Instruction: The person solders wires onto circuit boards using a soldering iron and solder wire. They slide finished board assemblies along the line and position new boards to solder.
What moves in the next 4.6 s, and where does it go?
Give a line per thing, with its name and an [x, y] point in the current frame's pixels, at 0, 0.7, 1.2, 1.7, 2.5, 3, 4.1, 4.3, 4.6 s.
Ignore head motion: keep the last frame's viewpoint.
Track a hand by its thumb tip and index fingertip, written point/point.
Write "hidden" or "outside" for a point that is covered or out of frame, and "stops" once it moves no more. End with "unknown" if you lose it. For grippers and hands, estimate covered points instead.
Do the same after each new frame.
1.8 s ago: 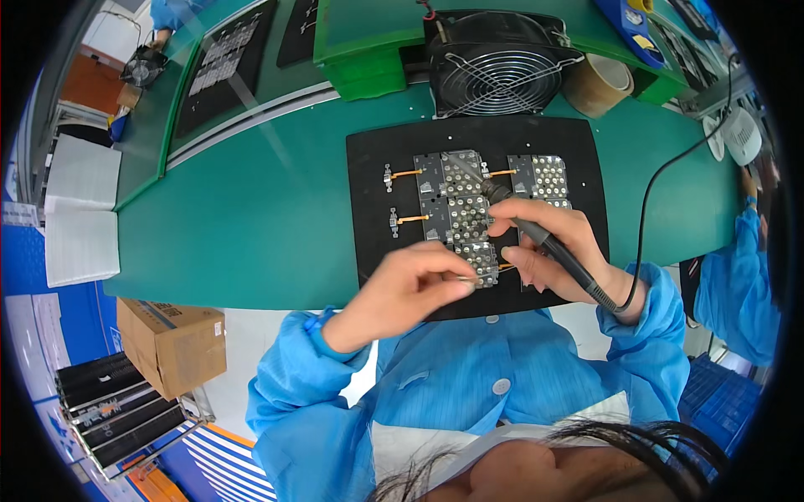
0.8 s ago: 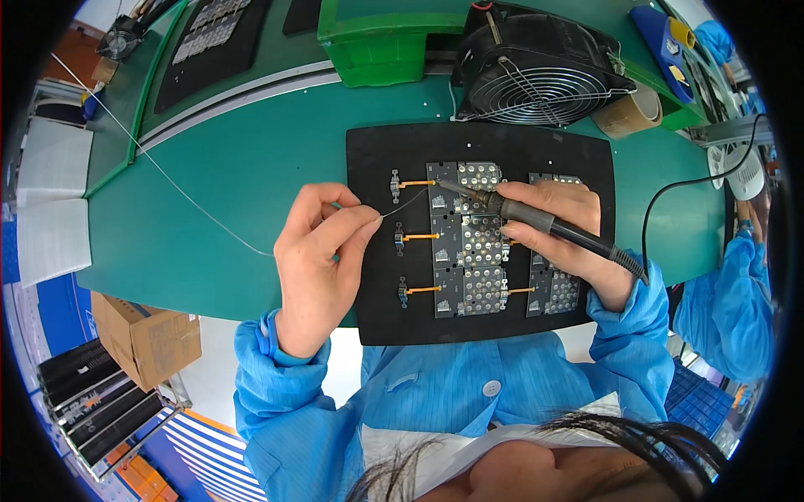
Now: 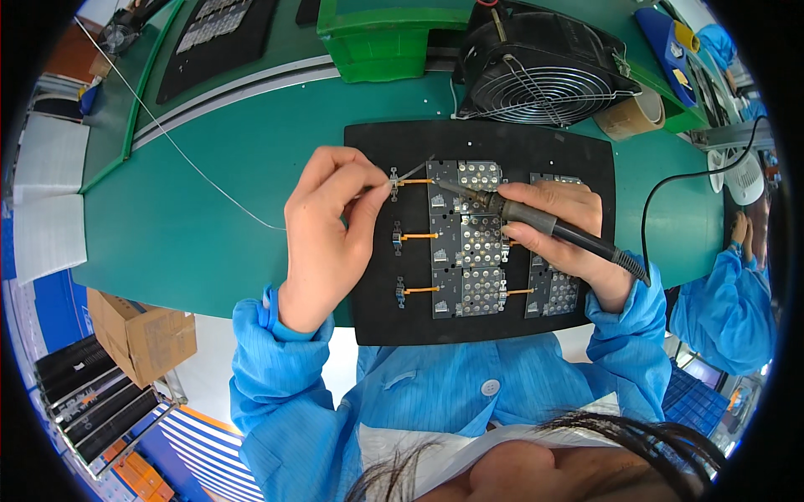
soldering iron: [535, 220] [535, 217] [538, 215] [538, 213] [690, 227] [652, 226] [532, 269] stops
solder wire: [226, 195] [254, 172] [254, 171] [254, 172] [207, 179] [204, 216] [245, 226] stops
left hand: [381, 194]/[382, 184] [411, 183]/[409, 175] [411, 183]/[409, 176] [411, 184]/[409, 175] [367, 180]/[363, 174] [358, 237]/[359, 233] [391, 250]/[393, 246] [396, 246]/[398, 241] [404, 234]/[404, 224]
right hand: [503, 236]/[502, 190] [505, 234]/[504, 190] [506, 236]/[506, 188] [508, 235]/[507, 185] [675, 206]/[681, 188] [627, 207]/[643, 179] [503, 281]/[504, 240] stops

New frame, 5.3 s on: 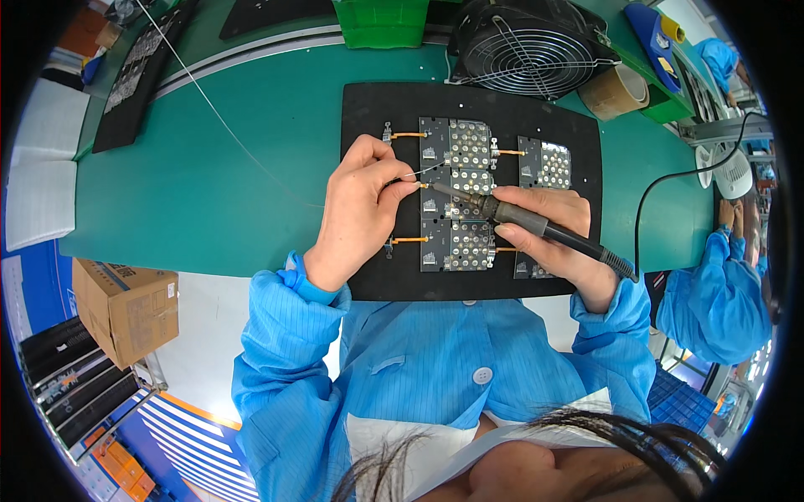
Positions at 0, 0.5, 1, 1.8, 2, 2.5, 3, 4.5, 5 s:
soldering iron: [525, 221] [527, 215] [527, 214] [536, 215] [582, 219] [660, 160] [530, 283] [526, 275] [527, 270]
solder wire: [249, 153] [247, 154] [248, 156] [249, 156] [214, 129] [219, 160] [244, 185] [244, 171] [244, 171]
left hand: [407, 185]/[408, 178] [408, 185]/[407, 178] [408, 185]/[407, 178] [409, 186]/[408, 179] [396, 180]/[396, 170] [352, 209]/[351, 206] [372, 246]/[378, 243] [409, 233]/[411, 226] [408, 233]/[410, 228]
right hand: [496, 234]/[497, 193] [497, 230]/[498, 191] [502, 229]/[500, 188] [506, 231]/[504, 191] [559, 226]/[560, 190] [645, 143]/[659, 127] [500, 282]/[503, 250] [497, 278]/[499, 248] [498, 279]/[499, 246]

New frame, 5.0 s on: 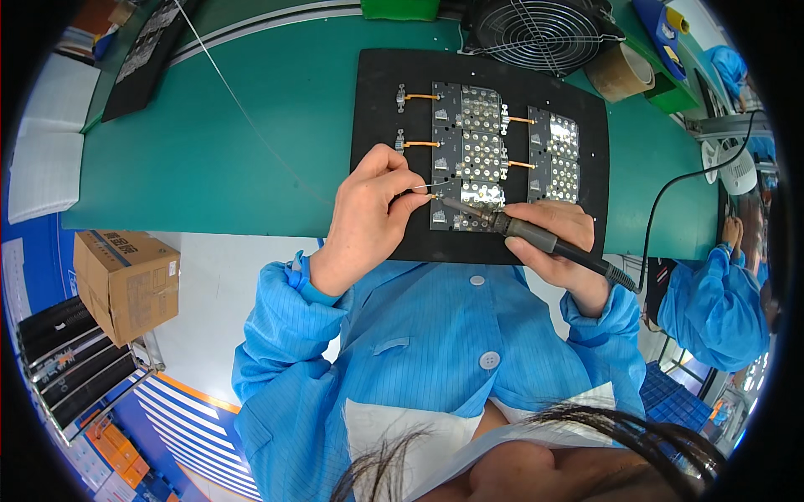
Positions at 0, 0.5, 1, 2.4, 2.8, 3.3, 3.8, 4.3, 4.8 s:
soldering iron: [536, 235] [535, 234] [542, 235] [613, 163] stops
solder wire: [256, 128] [255, 131] [248, 126] [360, 11] [360, 29] [368, 31] [351, 51] stops
left hand: [417, 197]/[418, 190] [417, 197]/[416, 191] [415, 198]/[416, 192] [494, 126]/[501, 120] [493, 131]/[500, 122] [498, 125]/[507, 121] stops
right hand: [506, 243]/[508, 210] [509, 244]/[509, 209] [513, 243]/[514, 209] [586, 155]/[584, 136] stops

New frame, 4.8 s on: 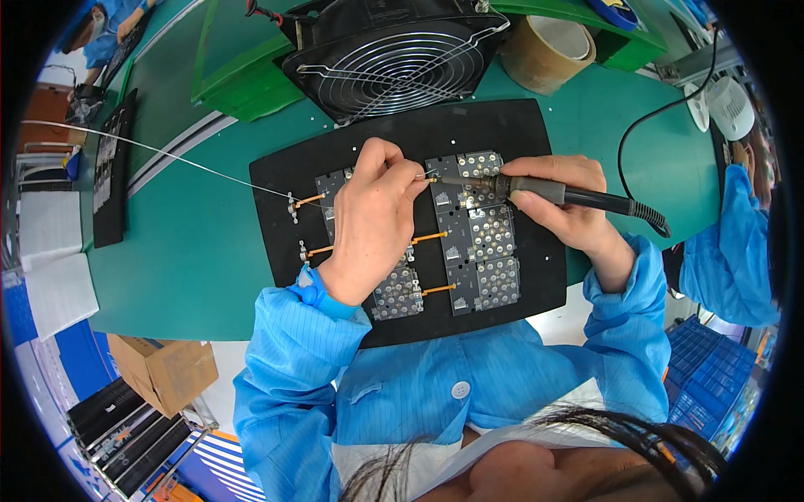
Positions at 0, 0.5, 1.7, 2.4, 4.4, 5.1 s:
soldering iron: [550, 191] [554, 192] [554, 258] [548, 259] [551, 257] [559, 257]
solder wire: [233, 180] [233, 179] [227, 215] [232, 206] [235, 224] [236, 226]
right hand: [512, 201]/[509, 171] [518, 203]/[513, 173] [522, 265]/[523, 233] [517, 266]/[518, 234] [520, 264]/[519, 235] [527, 266]/[527, 233]

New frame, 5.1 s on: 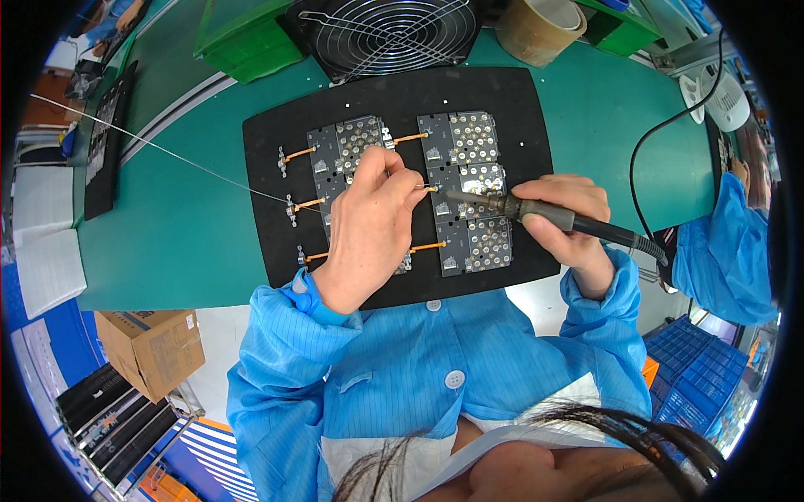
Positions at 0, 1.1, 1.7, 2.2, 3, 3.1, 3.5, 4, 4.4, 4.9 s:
soldering iron: [553, 216] [528, 258] [547, 286] [542, 283] [542, 279] [542, 281] [542, 277] [544, 278] [546, 274] [548, 280]
solder wire: [226, 178] [302, 274] [225, 215] [230, 197] [247, 182] [249, 171] [249, 176] [250, 187] stops
left hand: [413, 193]/[415, 185] [417, 305]/[448, 286] [386, 280]/[391, 271] [398, 274]/[398, 267] [420, 248]/[421, 234] [423, 246]/[421, 236] stops
right hand: [520, 224]/[519, 191] [499, 287]/[485, 246] [519, 311]/[525, 254] [510, 290]/[514, 256] [514, 284]/[516, 253] stops

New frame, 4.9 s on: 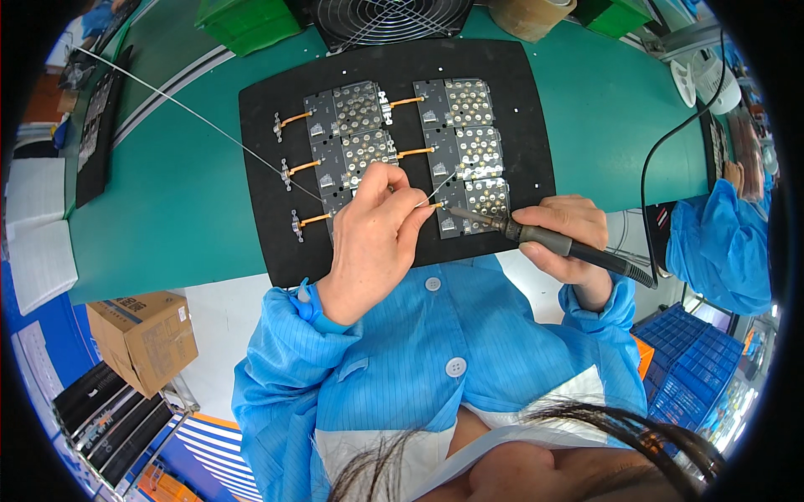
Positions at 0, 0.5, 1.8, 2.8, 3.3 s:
soldering iron: [548, 238] [550, 233] [562, 138] [501, 168] [517, 173]
solder wire: [247, 149] [246, 143] [90, 227] [63, 208] [170, 42]
black tray with circuit boards: [398, 153] [398, 153] [367, 157] [89, 114] [211, 1]
left hand: [422, 207]/[417, 202] [421, 202]/[416, 196] [226, 260]/[252, 242] [91, 164]/[91, 166] [214, 28]/[221, 24]
right hand: [518, 246]/[518, 213] [521, 243]/[521, 207] [550, 141]/[544, 122] [490, 175]/[479, 156] [508, 177]/[499, 156]

